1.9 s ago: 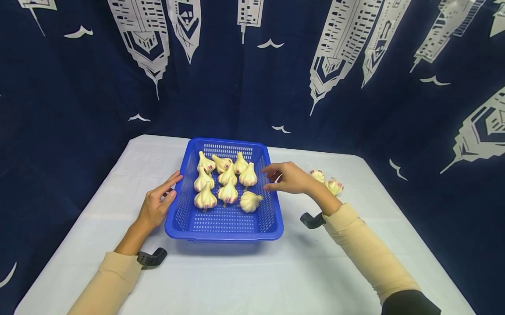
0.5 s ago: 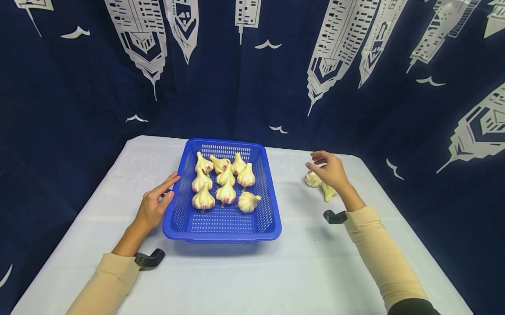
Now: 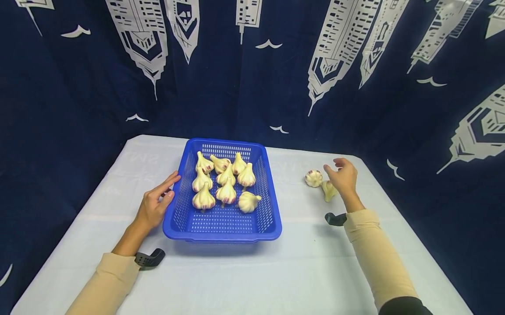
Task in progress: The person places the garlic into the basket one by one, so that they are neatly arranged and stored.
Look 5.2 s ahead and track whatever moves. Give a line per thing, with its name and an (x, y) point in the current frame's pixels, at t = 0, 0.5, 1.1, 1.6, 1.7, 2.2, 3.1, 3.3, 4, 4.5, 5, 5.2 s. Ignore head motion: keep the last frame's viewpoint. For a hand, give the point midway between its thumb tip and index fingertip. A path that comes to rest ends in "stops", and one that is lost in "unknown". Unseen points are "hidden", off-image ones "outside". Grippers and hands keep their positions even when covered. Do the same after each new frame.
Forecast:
white garlic bulb: (331, 188) (331, 188) (330, 188) (335, 182) (335, 178) (323, 165) (295, 161) (288, 163) (271, 163) (255, 164) (240, 165) (227, 168)
right hand: (336, 163) (343, 175) (340, 181) (342, 174) (341, 171) (326, 161) (296, 160) (289, 162) (273, 162) (258, 165) (242, 166) (231, 169)

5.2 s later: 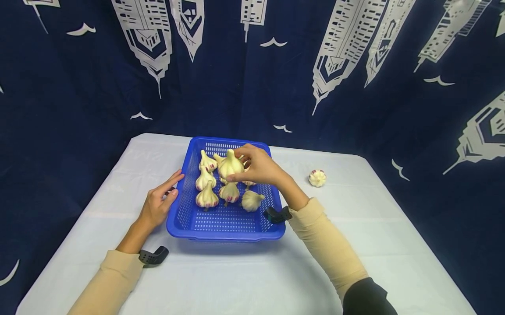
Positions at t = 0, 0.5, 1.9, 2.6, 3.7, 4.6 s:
white garlic bulb: (231, 167) (214, 179) (202, 212) stops
right hand: (235, 169) (222, 184) (211, 215) (206, 209) (228, 183) (265, 167)

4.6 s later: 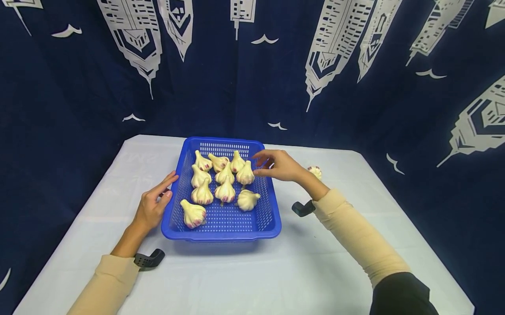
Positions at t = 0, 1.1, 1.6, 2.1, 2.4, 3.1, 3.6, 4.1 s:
white garlic bulb: (315, 173) (315, 173) (312, 175) (312, 176) (312, 178) (312, 172) (310, 165) (303, 162)
right hand: (259, 166) (318, 160) (319, 166) (318, 171) (317, 174) (316, 170) (313, 164) (307, 162)

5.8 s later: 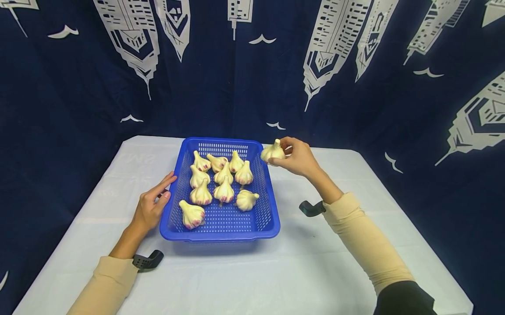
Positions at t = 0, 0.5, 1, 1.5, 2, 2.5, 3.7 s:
white garlic bulb: (273, 154) (261, 161) (244, 171) (228, 180) (218, 188) (215, 204) hidden
right hand: (279, 154) (267, 162) (250, 172) (235, 181) (224, 189) (221, 204) unknown

